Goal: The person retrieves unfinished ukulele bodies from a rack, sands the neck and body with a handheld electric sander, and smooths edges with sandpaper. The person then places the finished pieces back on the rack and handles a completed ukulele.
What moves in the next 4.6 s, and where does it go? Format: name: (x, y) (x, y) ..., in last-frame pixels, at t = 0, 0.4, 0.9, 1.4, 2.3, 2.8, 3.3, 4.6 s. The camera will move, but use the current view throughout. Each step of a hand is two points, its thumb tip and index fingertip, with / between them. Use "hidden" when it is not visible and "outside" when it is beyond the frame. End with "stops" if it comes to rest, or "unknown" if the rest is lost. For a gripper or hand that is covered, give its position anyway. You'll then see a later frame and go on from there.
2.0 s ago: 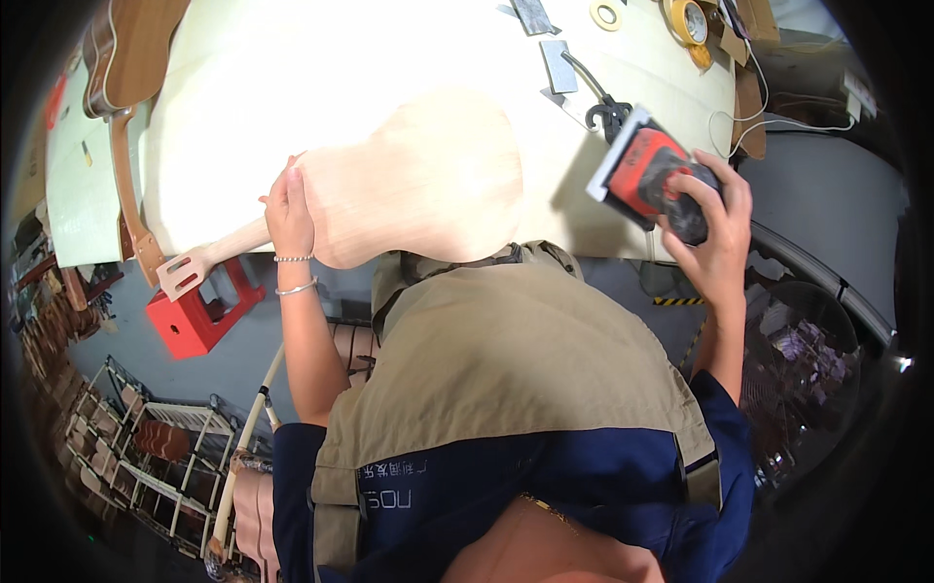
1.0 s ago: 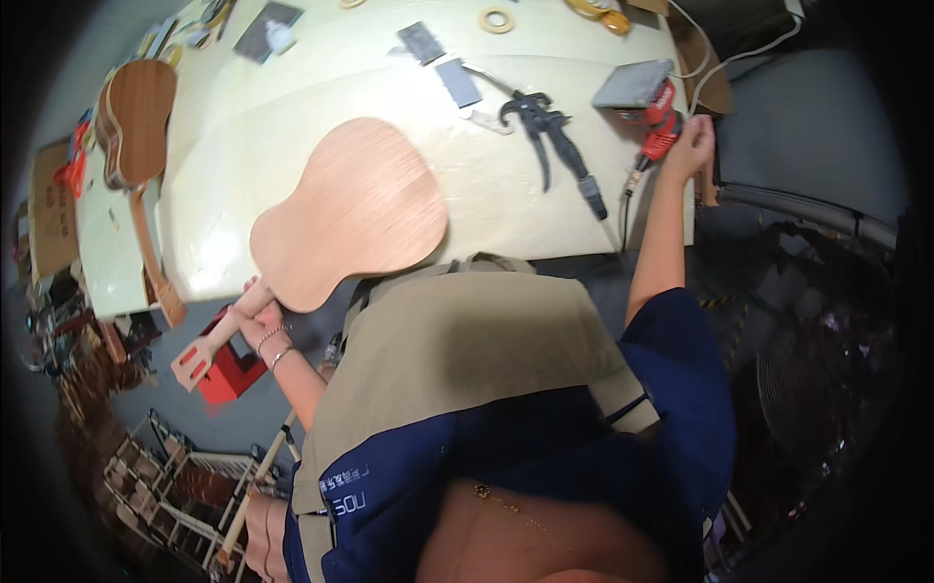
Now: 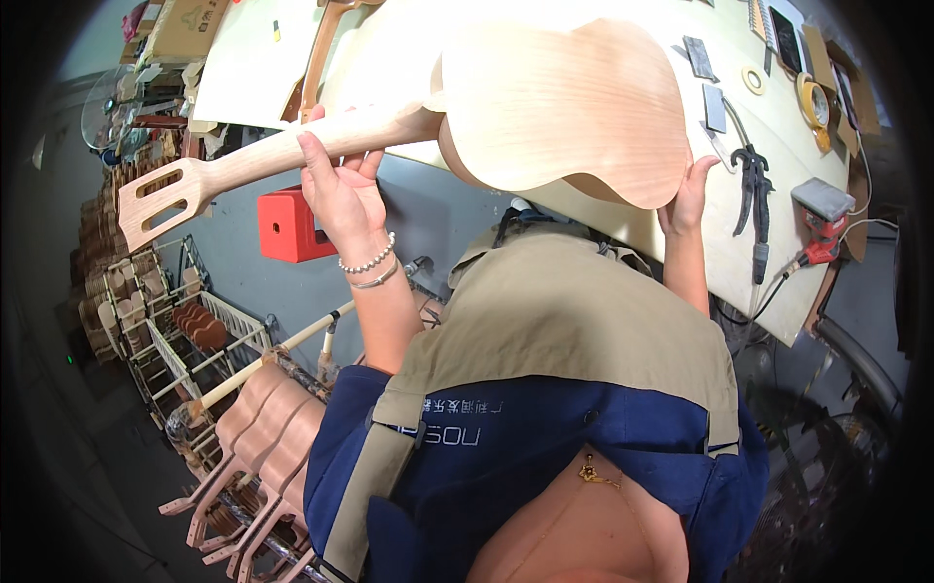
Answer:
red and black electric sander: (823, 216) (823, 216) (823, 216) (820, 220) (739, 162) (539, 118) (525, 129) (548, 143)
unfinished pale wood ukulele: (525, 109) (522, 103) (547, 110) (529, 113) (536, 107) (528, 79) (541, 76) (534, 92)
left hand: (297, 138)/(321, 110) (362, 102)/(369, 79) (408, 89)/(410, 70) (390, 94)/(395, 77) (355, 43)/(362, 36) (389, 3)/outside outside (386, 27)/(380, 21)
right hand: (718, 157)/(668, 125) (656, 147)/(671, 109) (508, 181)/(508, 122) (831, 242)/(830, 254) (765, 199)/(791, 149) (572, 190)/(567, 188) (546, 220)/(544, 217) (591, 214)/(569, 158)

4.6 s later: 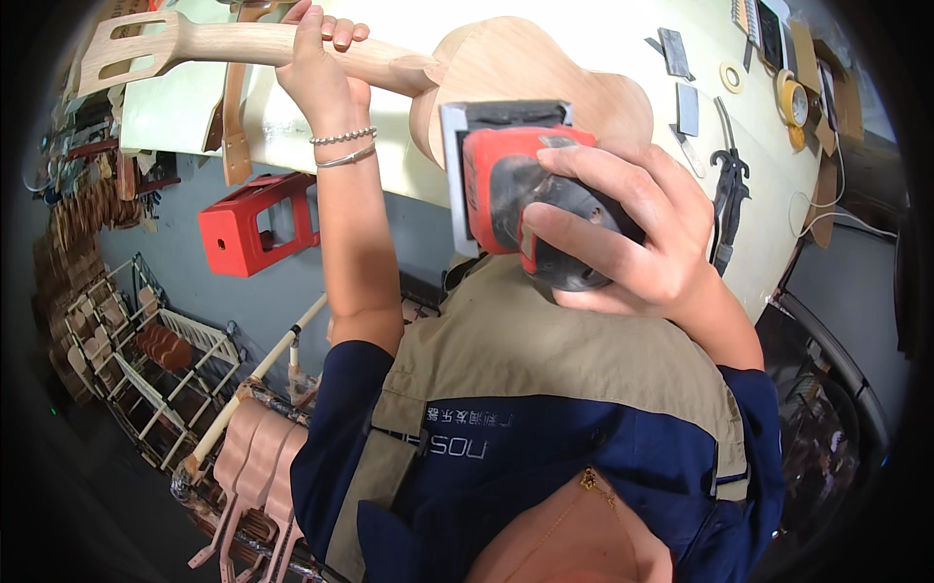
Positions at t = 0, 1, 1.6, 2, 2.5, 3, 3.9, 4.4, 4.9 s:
red and black electric sander: (528, 189) (561, 204) (582, 171) (578, 174) (633, 161) (775, 235) (793, 209) stops
unfinished pale wood ukulele: (496, 85) (501, 92) (498, 105) (497, 101) (500, 108) (488, 111) (482, 93) (518, 157) (507, 175)
left hand: (318, 12)/(310, 6) (316, 23)/(310, 14) (308, 25)/(306, 14) (305, 26)/(300, 14) (305, 38)/(297, 28) (301, 37)/(297, 28) (212, 92)/(235, 94) (143, 273)/(214, 139) (148, 294)/(205, 166)
right hand: (569, 257)/(553, 207) (592, 257)/(578, 210) (598, 224)/(605, 162) (598, 233)/(614, 175) (650, 194)/(679, 138) (788, 262)/(811, 253) (813, 223)/(819, 220) (604, 203)/(617, 154) (588, 208)/(598, 161)

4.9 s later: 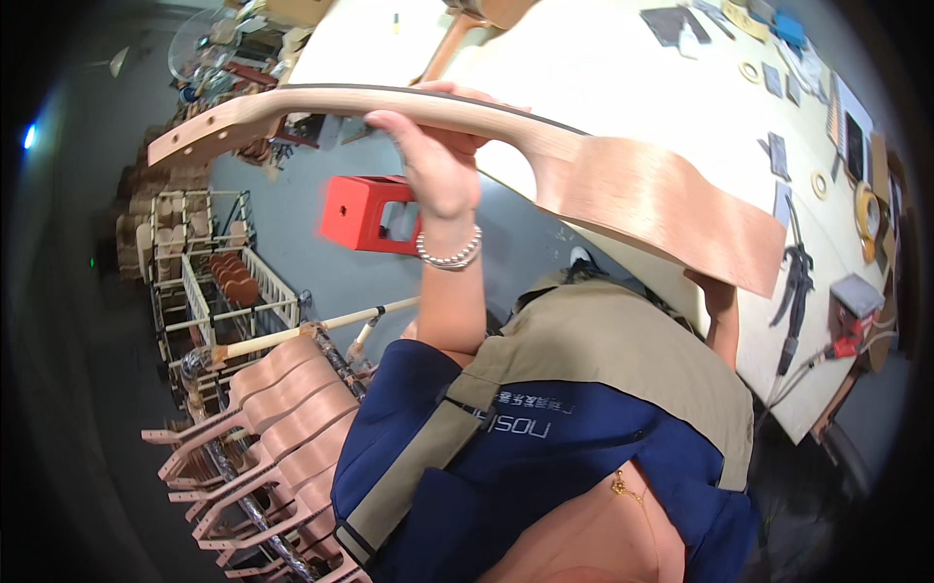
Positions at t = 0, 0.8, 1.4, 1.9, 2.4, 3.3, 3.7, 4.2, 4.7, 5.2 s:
unfinished pale wood ukulele: (635, 197) (655, 234) (655, 232) (670, 223) (670, 187) (656, 189) (632, 180) (640, 204) (642, 205) (628, 191)
left hand: (360, 126)/(447, 83) (595, 143)/(474, 65) (612, 185)/(490, 59) (610, 159)/(511, 66) (536, 113)/(529, 82) (484, 103)/(455, 57) (462, 94)/(389, 57) (465, 129)/(374, 69) (495, 138)/(406, 64) (507, 140)/(408, 64)

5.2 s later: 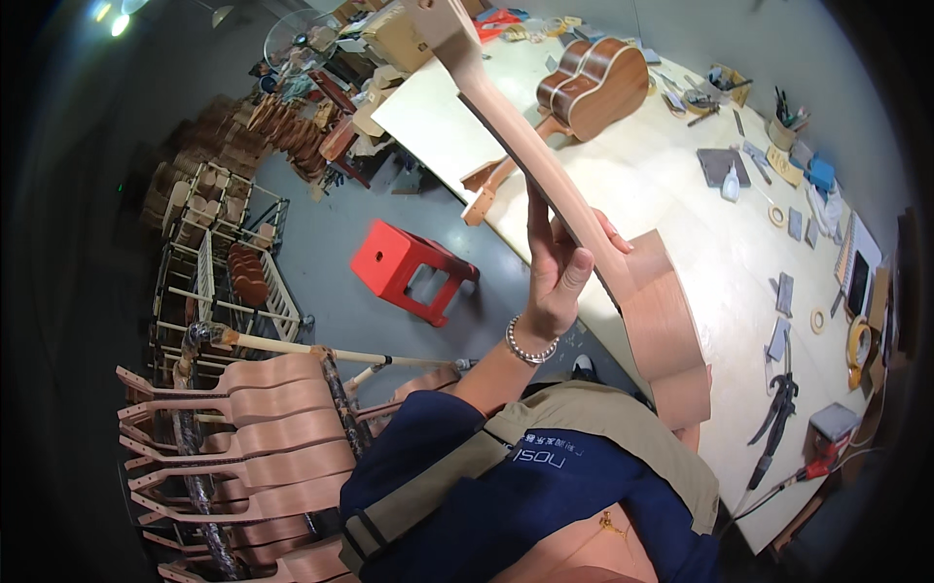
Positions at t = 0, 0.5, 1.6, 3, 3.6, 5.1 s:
unfinished pale wood ukulele: (654, 309) (627, 289) (461, 363) (403, 506) (384, 544) (326, 566)
unfinished pale wood ukulele: (312, 563) (312, 563) (312, 563) (312, 563) hidden outside
left hand: (595, 252)/(533, 165) (533, 260)/(458, 178) (322, 361)/(379, 345) (269, 572)/(241, 560) outside/(223, 580) outside
right hand: (710, 378)/(675, 367) (681, 346)/(644, 346) (633, 303)/(602, 321) (579, 300)/(562, 318) (536, 351)/(529, 361) (536, 354)/(531, 362)

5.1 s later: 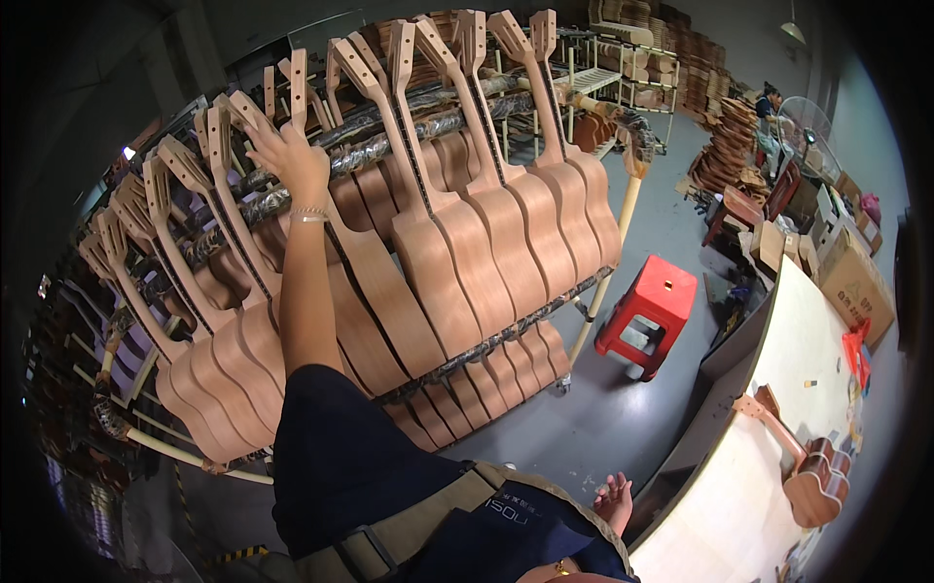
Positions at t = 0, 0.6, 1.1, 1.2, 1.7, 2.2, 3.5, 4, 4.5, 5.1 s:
unfinished pale wood ukulele: (341, 309) (562, 443) (697, 532) (700, 538) (708, 547) (719, 558) (675, 559) outside outside outside
left hand: (305, 143)/(287, 120) (507, 220)/(527, 208) (752, 386)/(757, 403) (761, 417)/(766, 439) (786, 425)/(785, 453) (791, 442)/(786, 464) (787, 516)/(784, 512) (779, 547)/(814, 511) (764, 576)/(811, 535) unknown
right hand: (633, 482)/(620, 474) (635, 512)/(619, 501) outside outside outside outside outside outside outside outside

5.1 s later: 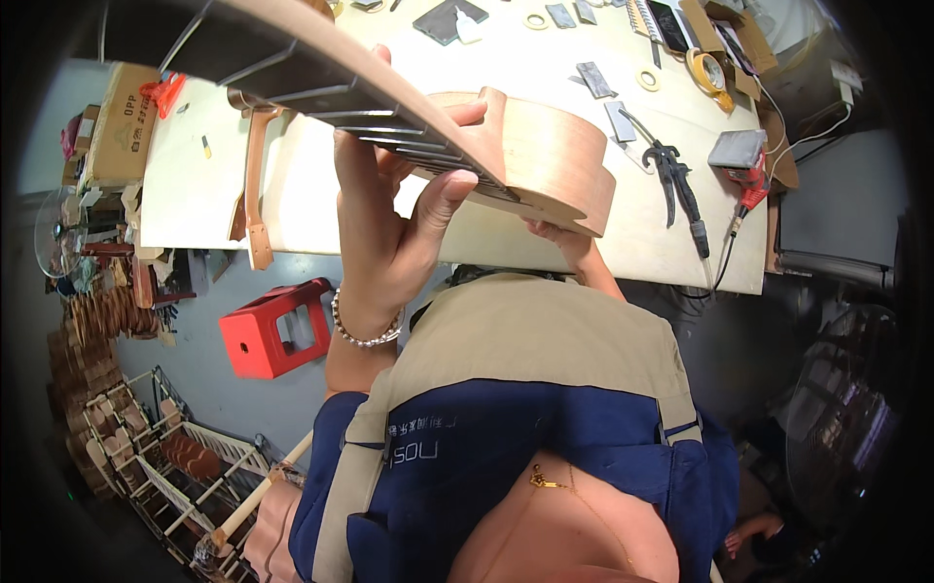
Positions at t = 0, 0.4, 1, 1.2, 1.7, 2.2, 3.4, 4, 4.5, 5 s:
unfinished pale wood ukulele: (525, 157) (448, 170) (419, 207) (414, 213) (408, 219) (432, 228) (427, 184) (449, 172) (438, 176) (436, 152)
light grey sandpaper block: (619, 121) (619, 121) (619, 121) (619, 121) (619, 121) (619, 121) (620, 116) (578, 116) (591, 188) (751, 395)
left hand: (479, 173)/(379, 67) (328, 171)/(255, 153) (281, 237)/(255, 225) (280, 247)/(257, 237) (293, 254)/(266, 251) (332, 241)/(254, 241) (498, 104)/(499, 83) (545, 123)/(545, 116) (476, 154)/(505, 97) (468, 138)/(518, 88)
right hand: (532, 220)/(537, 191) (551, 212)/(563, 185) (549, 222)/(572, 175) (543, 223)/(564, 169) (536, 223)/(551, 174) (572, 200)/(581, 168) (634, 131)/(637, 126) (587, 110)/(587, 97) (591, 175)/(594, 165) (762, 396)/(779, 390)

